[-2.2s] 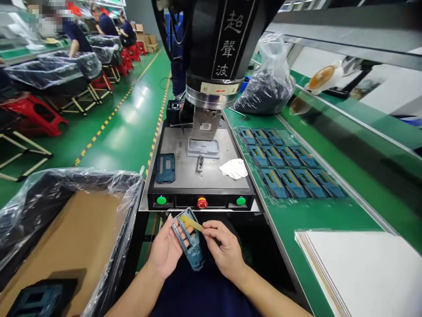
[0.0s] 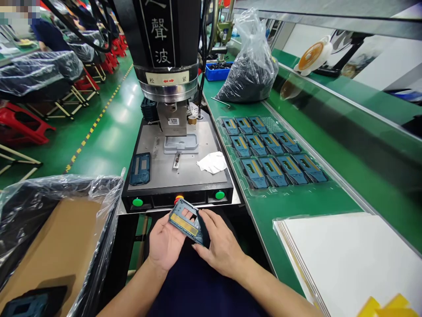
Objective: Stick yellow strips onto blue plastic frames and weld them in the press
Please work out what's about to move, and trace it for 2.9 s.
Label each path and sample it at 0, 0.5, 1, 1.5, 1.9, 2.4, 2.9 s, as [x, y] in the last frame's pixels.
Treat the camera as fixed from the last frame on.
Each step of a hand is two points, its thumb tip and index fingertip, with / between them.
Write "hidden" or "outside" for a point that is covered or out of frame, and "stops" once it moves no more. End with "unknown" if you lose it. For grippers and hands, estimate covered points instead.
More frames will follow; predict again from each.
blue plastic frame: [189, 223] [190, 221] [193, 210] [188, 143] [179, 140] stops
yellow strip: [185, 225] [186, 225] [190, 215] [187, 147] [177, 143] stops
left hand: [170, 212]/[179, 201] [186, 223]/[182, 214] [183, 219]/[183, 212] [165, 219]/[168, 216] [158, 219]/[160, 217] [154, 216]/[155, 213] [167, 212]/[155, 201]
right hand: [198, 244]/[198, 211] [204, 238]/[198, 210] [208, 227]/[202, 198] [196, 153]/[194, 135] [187, 147]/[181, 138] [185, 148]/[185, 144] [217, 199]/[218, 204]

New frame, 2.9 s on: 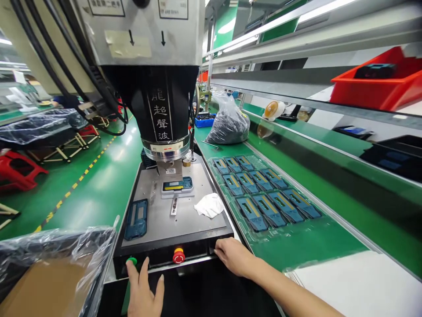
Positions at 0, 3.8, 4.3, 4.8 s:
blue plastic frame: [177, 185] [173, 197] [203, 298] [198, 294]
yellow strip: [174, 188] [172, 203] [198, 288] [193, 283]
right hand: [218, 249]/[219, 255] [177, 207]/[182, 204] [198, 278]/[208, 289] [200, 281]/[199, 276]

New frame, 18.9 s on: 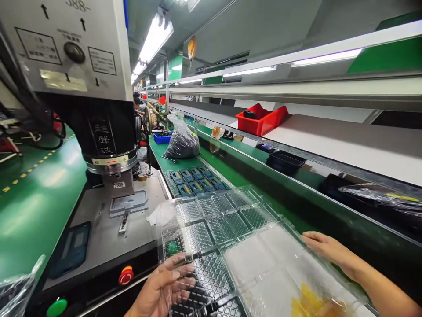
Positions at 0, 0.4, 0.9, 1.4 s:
clear plastic tray: [244, 260] [215, 207] [210, 193] [203, 194]
left hand: [178, 268]/[182, 253] [196, 211]/[193, 204] [205, 203]/[206, 207] [195, 219]/[198, 226]
right hand: [298, 232]/[300, 232] [250, 224]/[247, 206] [229, 209]/[226, 208] [235, 213]/[230, 213]

